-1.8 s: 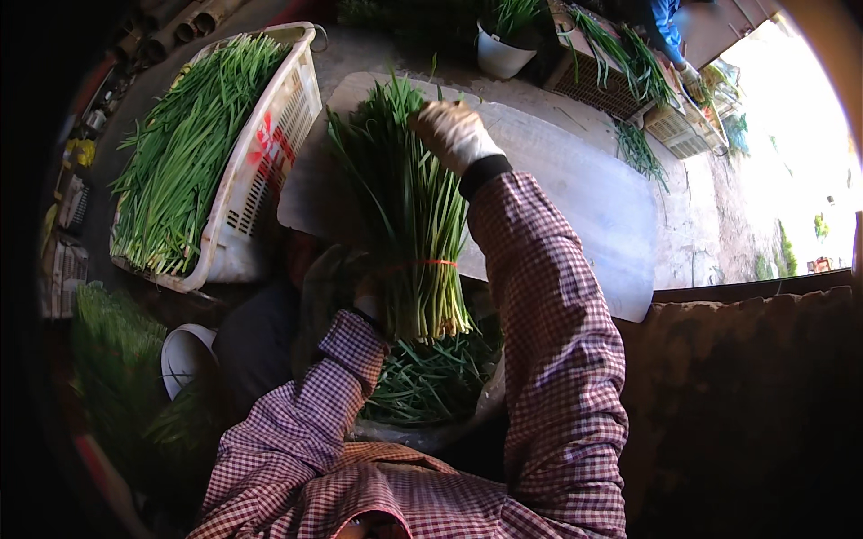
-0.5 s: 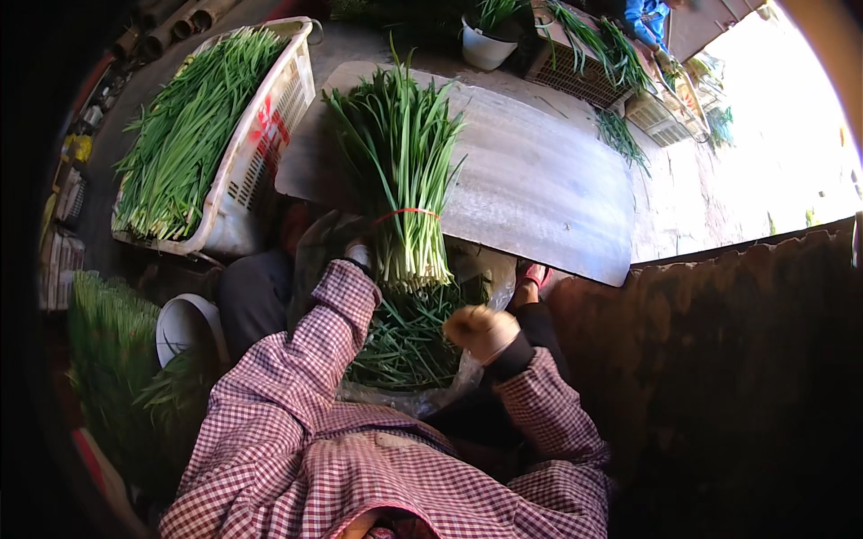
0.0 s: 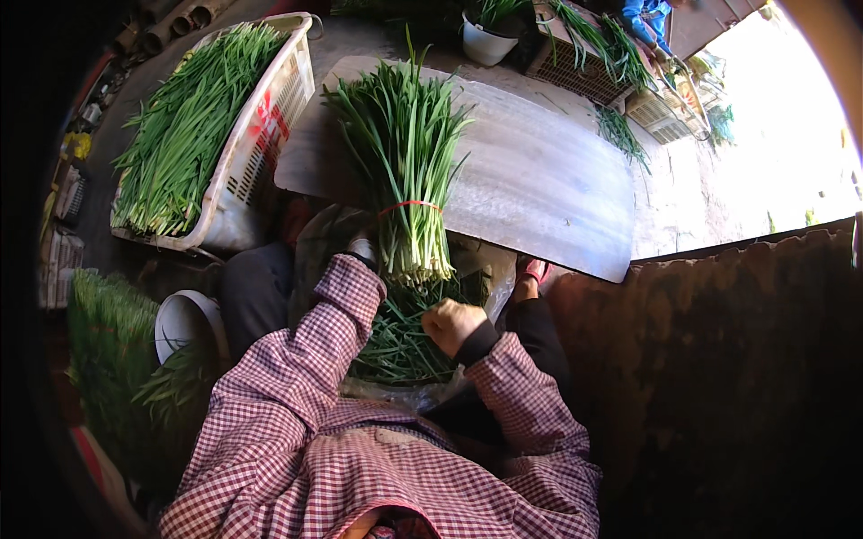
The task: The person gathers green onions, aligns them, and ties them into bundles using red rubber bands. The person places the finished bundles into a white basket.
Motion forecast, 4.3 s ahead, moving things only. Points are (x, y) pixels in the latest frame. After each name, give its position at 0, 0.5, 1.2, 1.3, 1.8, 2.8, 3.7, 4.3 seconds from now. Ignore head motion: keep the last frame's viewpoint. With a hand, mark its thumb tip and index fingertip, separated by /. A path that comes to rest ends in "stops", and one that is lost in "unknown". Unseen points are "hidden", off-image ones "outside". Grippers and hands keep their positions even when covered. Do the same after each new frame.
green onion bundle with red tie: (405, 178) (405, 176) (428, 196) (431, 209) (468, 187) (551, 174) (475, 179) (481, 183)
left hand: (376, 213)/(404, 213) (373, 218)/(394, 217) (385, 238)/(394, 229) (386, 256)/(392, 238) (416, 270)/(416, 261) (485, 183)/(485, 173) (407, 172)/(404, 159) (421, 174)/(417, 167)
right hand: (432, 315)/(438, 317) (437, 262)/(436, 263) (459, 264)/(441, 253) (461, 270)/(446, 258) (456, 261)/(455, 223) (516, 222)/(509, 193) (454, 224)/(468, 219) (449, 233)/(467, 237)

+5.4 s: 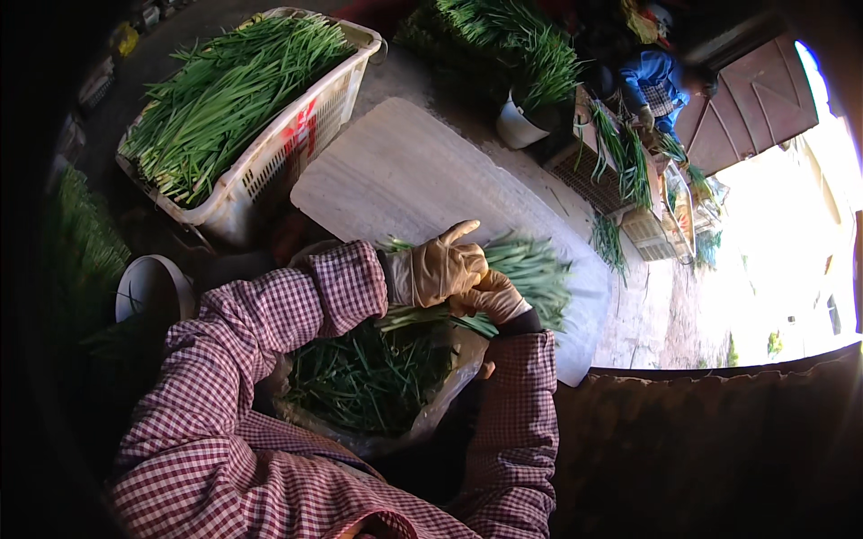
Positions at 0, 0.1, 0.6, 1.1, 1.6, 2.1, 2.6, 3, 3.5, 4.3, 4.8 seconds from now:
green onion bundle with red tie: (506, 276) (504, 278) (484, 274) (486, 276) (505, 280) (484, 282) (489, 284) (485, 284) (462, 271) (472, 324) (347, 381)
left hand: (468, 276)/(471, 271) (461, 266)/(466, 261) (404, 288)/(421, 224) (401, 294)/(426, 210) (411, 284)/(453, 205) (416, 280)/(443, 218) (425, 285)/(463, 226) (428, 280)/(463, 230) (418, 339)/(425, 321) (435, 325)/(466, 283) (317, 393)/(356, 319)
right hand: (458, 294)/(452, 280) (452, 282)/(447, 283) (461, 260)/(446, 264) (460, 260)/(447, 261) (478, 235)/(460, 244) (437, 281)/(419, 289) (436, 296)/(419, 303) (425, 307)/(412, 308) (503, 243)/(502, 230) (463, 381)/(492, 297) (354, 407)/(371, 334)

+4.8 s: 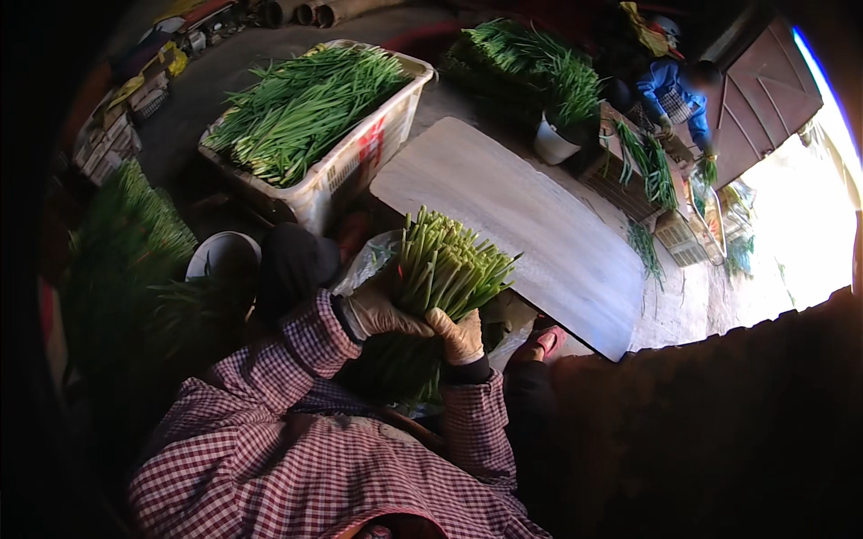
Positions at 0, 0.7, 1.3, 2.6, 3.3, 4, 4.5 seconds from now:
green onion bundle with red tie: (429, 296) (417, 318) (401, 309) (448, 294) (421, 324) (404, 316) (390, 254)
green onion bundle with red tie: (196, 313) (196, 313) (196, 313) (196, 313) (249, 344) (212, 346) (144, 263)
left hand: (409, 290)/(439, 249) (413, 344)/(421, 274) (414, 305)/(410, 258) (187, 254)/(187, 230) (230, 299)/(225, 294) (202, 340)/(204, 315) (132, 305)/(117, 270)
right hand: (434, 315)/(446, 270) (521, 279)/(521, 269) (444, 306)/(468, 255) (418, 322)/(428, 278) (421, 321)/(427, 295) (417, 312)/(412, 288) (378, 226)/(375, 218)

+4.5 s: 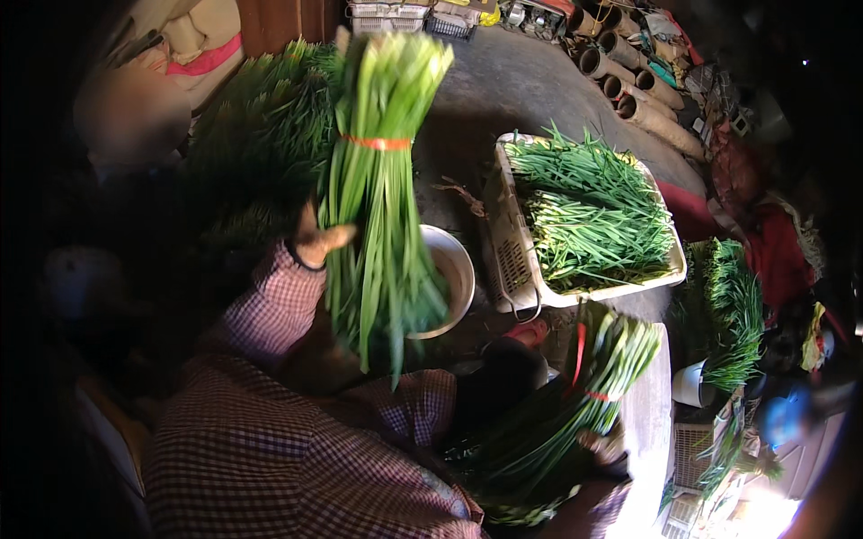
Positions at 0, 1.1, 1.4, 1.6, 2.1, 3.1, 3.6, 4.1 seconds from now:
green onion bundle with red tie: (566, 418) (458, 273) (453, 253) (448, 297) stops
green onion bundle with red tie: (378, 195) (274, 146) (340, 131) (369, 146) (419, 218) (433, 256) (426, 250) (427, 259)
left hand: (343, 240)/(355, 182) (243, 151)/(262, 138) (285, 142)/(299, 121) (316, 156)/(330, 126) (385, 242)/(389, 190) (381, 274)/(405, 225) (376, 270)/(400, 219) (383, 276)/(404, 226)
right hand: (597, 420)/(589, 395) (387, 281)/(386, 274) (419, 276)/(416, 252) (489, 260)/(490, 242) (495, 251)/(525, 230) (530, 274)/(530, 264) (508, 274)/(524, 257) (501, 275)/(507, 279)

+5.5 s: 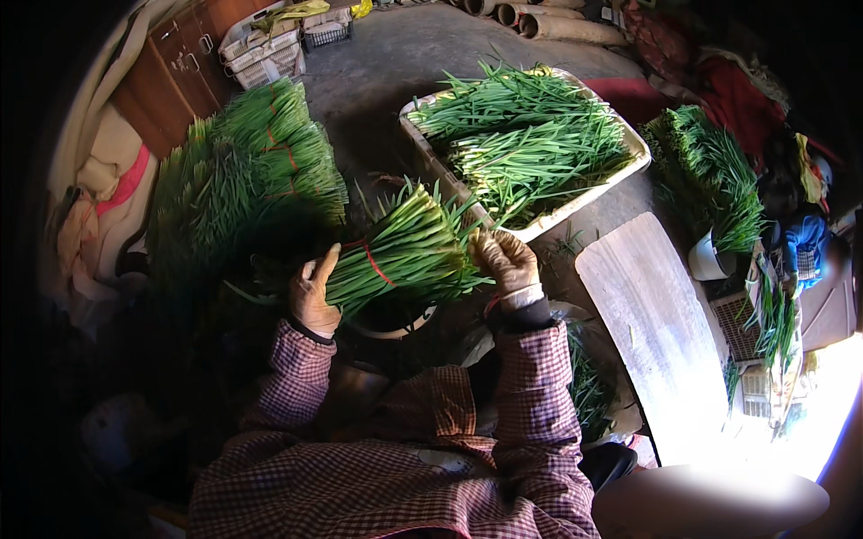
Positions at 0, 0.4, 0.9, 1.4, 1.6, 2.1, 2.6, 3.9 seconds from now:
green onion bundle with red tie: (384, 263) (366, 264) (366, 273) (366, 269) (363, 269) (364, 270) (358, 270) (370, 287)
left hand: (338, 294)/(338, 245) (329, 288)/(343, 246) (330, 294)/(345, 255) (325, 291)/(344, 252) (323, 290)/(339, 251) (325, 289)/(341, 250) (321, 289)/(335, 252) (345, 301)/(344, 262)
right hand: (484, 238)/(477, 244) (453, 264)/(453, 264) (466, 277)/(463, 279) (455, 285)/(458, 281) (471, 281)/(472, 279) (441, 302)/(438, 294) (490, 278)/(487, 282) (455, 256)/(456, 245)

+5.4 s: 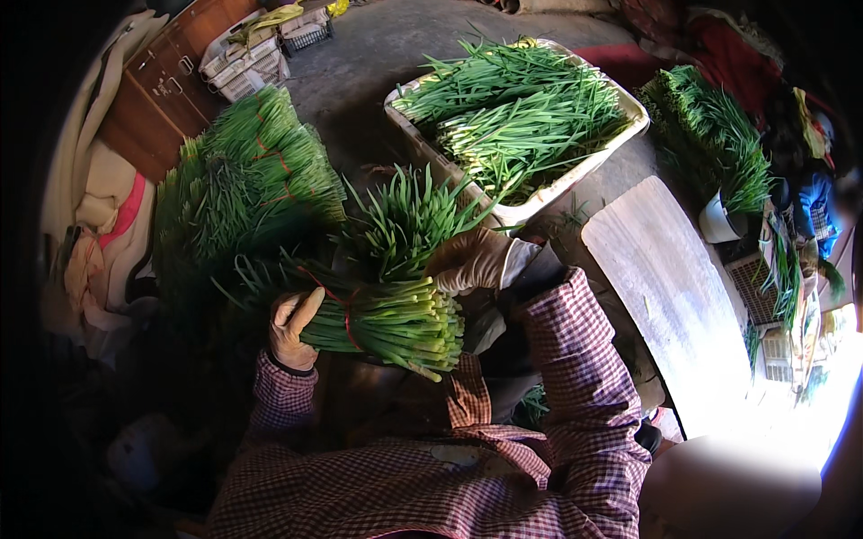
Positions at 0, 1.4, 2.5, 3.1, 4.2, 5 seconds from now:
left hand: (333, 329)/(321, 292) (320, 315)/(308, 285) (325, 318)/(311, 288) stops
right hand: (436, 284)/(429, 276) (421, 285)/(420, 275) (433, 298)/(425, 283) (438, 288)/(418, 265) (446, 299)/(439, 287) (424, 273)/(415, 262)

